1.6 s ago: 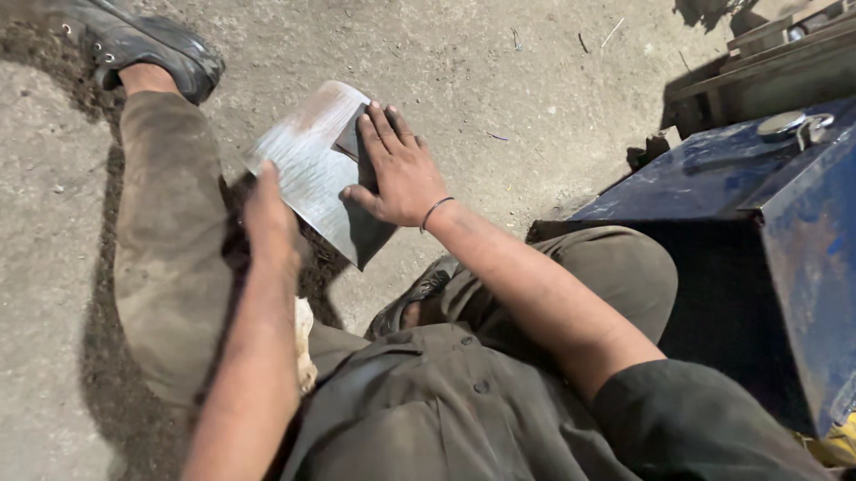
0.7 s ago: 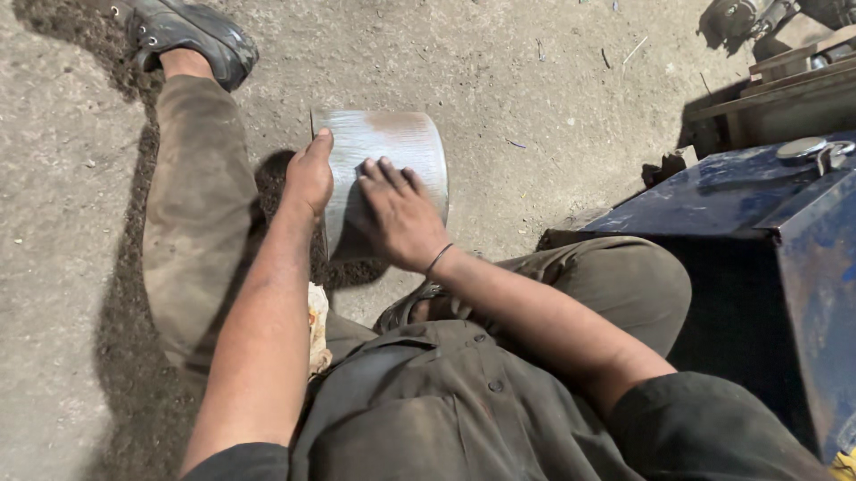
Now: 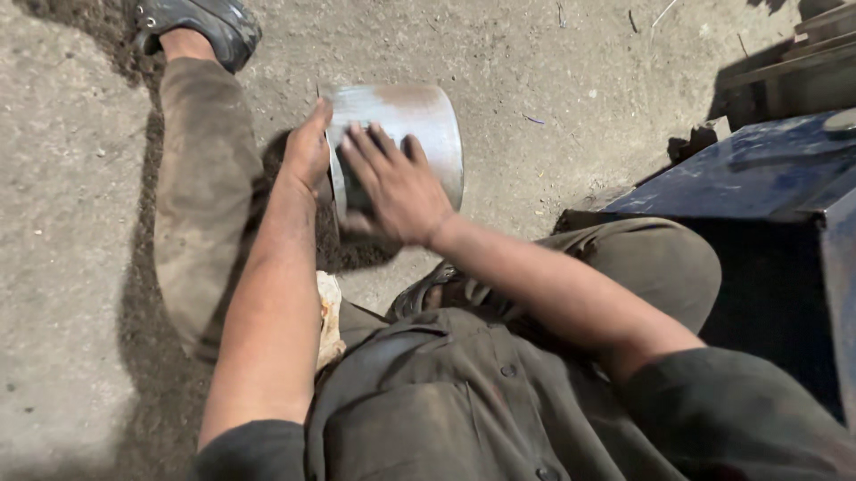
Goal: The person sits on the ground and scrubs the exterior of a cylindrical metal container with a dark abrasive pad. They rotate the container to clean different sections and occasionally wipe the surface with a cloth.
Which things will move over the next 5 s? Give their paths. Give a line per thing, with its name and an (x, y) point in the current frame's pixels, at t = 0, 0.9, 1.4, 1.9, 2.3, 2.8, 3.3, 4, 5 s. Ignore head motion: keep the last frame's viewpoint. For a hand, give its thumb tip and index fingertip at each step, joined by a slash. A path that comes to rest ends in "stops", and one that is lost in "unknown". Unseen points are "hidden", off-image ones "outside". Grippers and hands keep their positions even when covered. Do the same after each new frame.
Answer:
cylindrical metal container: (393, 158) (399, 159) (397, 162) (398, 162) (396, 154) (394, 153) (394, 158) (375, 149) (381, 158)
dark abrasive pad: (354, 171) (368, 188) (372, 197) (376, 198) (379, 198) (407, 179) (418, 163) (403, 164) (400, 195)
left hand: (321, 103)/(352, 109) (327, 106)/(351, 109) (331, 108)/(356, 117) (326, 105)/(349, 114) (331, 85)/(326, 111) (339, 82)/(325, 103) (342, 89)/(327, 108) (329, 128)/(337, 149) (334, 111)/(323, 138)
right hand: (345, 228)/(349, 145) (360, 252)/(363, 157) (361, 258)/(364, 165) (368, 275)/(366, 180) (362, 253)/(373, 162) (382, 225)/(411, 147) (396, 216)/(418, 131) (391, 216)/(402, 130) (383, 243)/(395, 157)

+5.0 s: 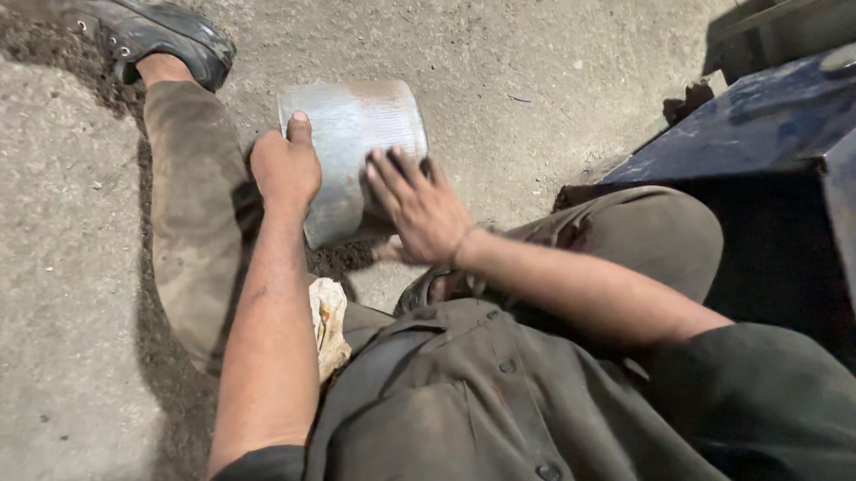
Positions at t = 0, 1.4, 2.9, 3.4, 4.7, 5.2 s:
dark abrasive pad: (379, 195) (353, 203) hidden (311, 156) (339, 136) (338, 190)
left hand: (298, 115)/(294, 144) (287, 111)/(301, 129) (274, 114)/(306, 115) (271, 120)/(303, 113) (277, 123)/(291, 152) (270, 121)/(292, 142)
right hand: (367, 248)/(367, 156) (364, 266)/(344, 181) (330, 231)/(302, 148) (327, 213)/(304, 127) (326, 194)/(336, 97) (343, 245)/(319, 146)

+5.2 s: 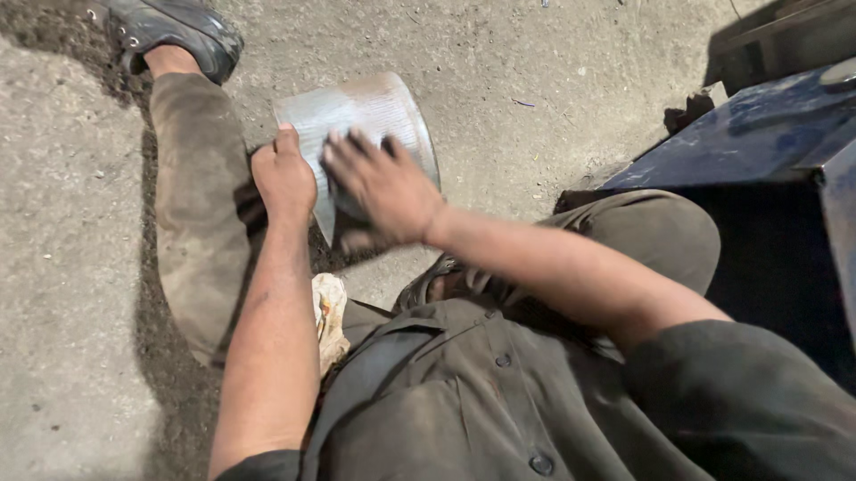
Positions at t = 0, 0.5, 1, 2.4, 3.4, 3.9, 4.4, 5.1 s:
cylindrical metal container: (358, 158) (347, 129) (347, 126) (346, 134) (347, 153) (349, 143) stops
dark abrasive pad: (346, 192) hidden hidden (335, 131) (367, 151) (371, 197) (362, 169) (366, 191)
left hand: (283, 124)/(303, 145) (253, 84)/(262, 100) (249, 84)/(264, 102) (262, 84)/(264, 111) (297, 74)/(287, 102) (285, 66)/(275, 95) (279, 64)/(265, 91) (274, 67)/(264, 93)
right hand: (349, 246)/(330, 149) (358, 258)/(333, 173) (326, 247)/(306, 155) (315, 187)/(332, 92) (347, 205)/(370, 110) (361, 248)/(363, 158) (357, 227)/(360, 137) (350, 238)/(360, 149)

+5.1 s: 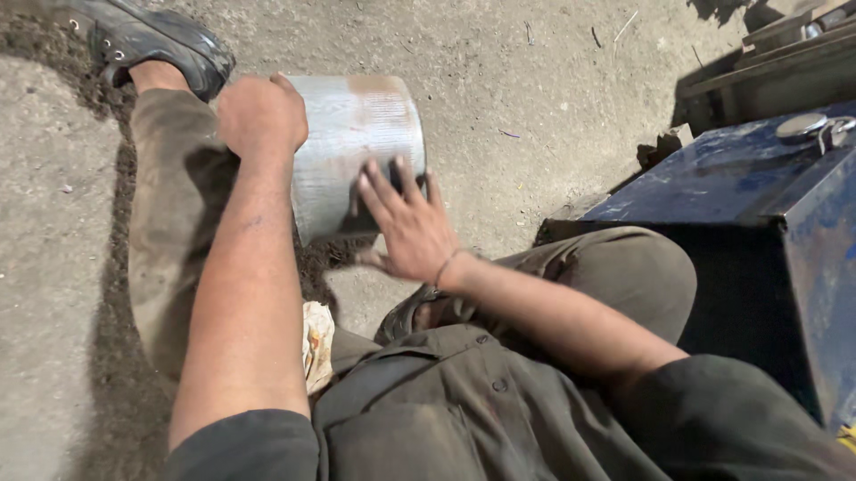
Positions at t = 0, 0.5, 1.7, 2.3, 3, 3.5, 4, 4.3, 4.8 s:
cylindrical metal container: (352, 155) (350, 155) (351, 157) (352, 158) (351, 161) (352, 160) (353, 163) (357, 170) (357, 175)
dark abrasive pad: (364, 203) (354, 203) (342, 203) (338, 196) (348, 159) (359, 183) (372, 196) (355, 125) (369, 138)
left hand: (279, 77)/(266, 101) (277, 77)/(270, 103) (279, 77)/(272, 103) (278, 81)/(273, 105) (279, 87)/(273, 112) (281, 89)/(276, 115) (284, 95)/(277, 122) (291, 101)/(282, 131) (299, 120)/(291, 150)
right hand: (345, 249)/(360, 162) (346, 260)/(352, 175) (333, 251)/(342, 169) (334, 248)/(339, 165) (332, 208)/(355, 130) (343, 237)/(361, 152) (352, 242)/(371, 158) (333, 171)/(362, 97) (348, 178)/(374, 111)

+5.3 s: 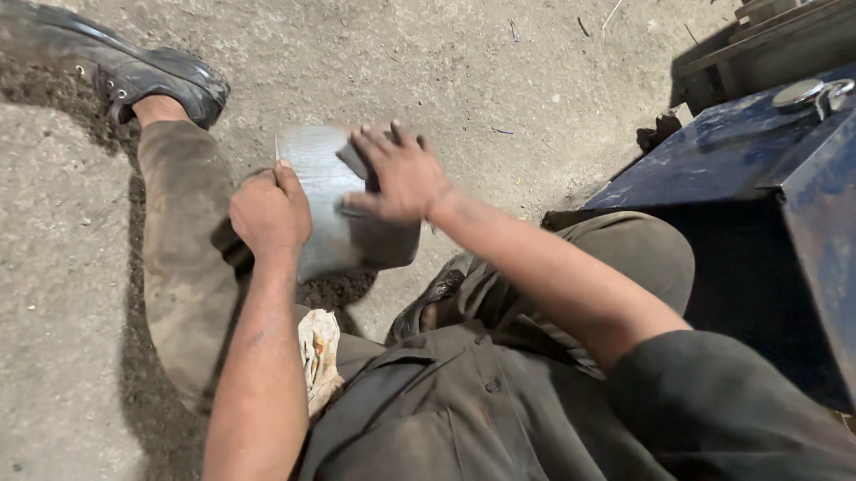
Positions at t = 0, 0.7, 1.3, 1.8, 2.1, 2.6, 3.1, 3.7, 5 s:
cylindrical metal container: (348, 200) (349, 202) (354, 204) (343, 190) (339, 185) (339, 187) (343, 188) (342, 191) (326, 187)
dark abrasive pad: (356, 159) (372, 191) (366, 156) (374, 149) (375, 200) (373, 190) (382, 167) (384, 162) (396, 168)
stained cream cloth: (318, 357) (318, 357) (318, 357) (318, 357) (318, 357) (318, 357) (318, 357) (318, 357) (292, 278)
left hand: (284, 164)/(283, 184) (292, 183)/(289, 206) (294, 183)/(293, 204) (282, 144)/(277, 171) (277, 130)/(272, 157) (282, 120)/(271, 145) (281, 130)/(273, 156) (280, 134)/(269, 161) (241, 124)/(243, 131)
right hand: (342, 199)/(356, 130) (362, 226)/(368, 153) (349, 189)/(363, 133) (351, 189)/(375, 121) (363, 258)/(373, 176) (357, 238)/(370, 156) (359, 214)/(386, 138) (361, 206)/(385, 132) (385, 157)/(379, 171)

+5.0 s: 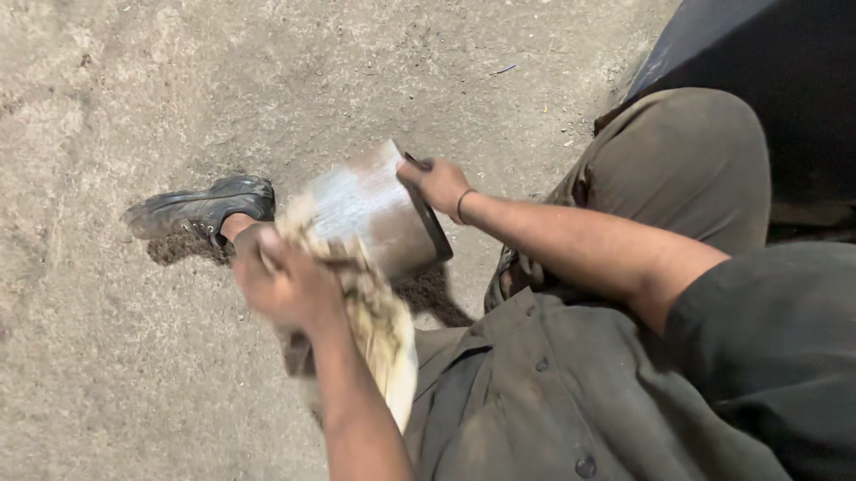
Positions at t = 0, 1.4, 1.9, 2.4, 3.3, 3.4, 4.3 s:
cylindrical metal container: (372, 216) (372, 224) (371, 232) (381, 231) (386, 238) (385, 238) (376, 227)
dark abrasive pad: (417, 166) (432, 180) (425, 185) (429, 185) (433, 198) (432, 201) (426, 184)
stained cream cloth: (361, 314) (422, 235) (367, 212) (410, 301) (382, 187) (381, 183) (419, 418)
left hand: (263, 232)/(273, 231) (453, 264)/(449, 243) (403, 221)/(392, 202) (473, 283)/(473, 279) (353, 178)/(342, 181) (350, 178)/(342, 183) (408, 438)/(404, 419)
right hand: (400, 165)/(407, 176) (412, 177)/(420, 184) (404, 183)/(413, 191) (409, 184)/(417, 190) (417, 202)/(424, 193) (417, 205)/(424, 195) (405, 187)/(418, 182)

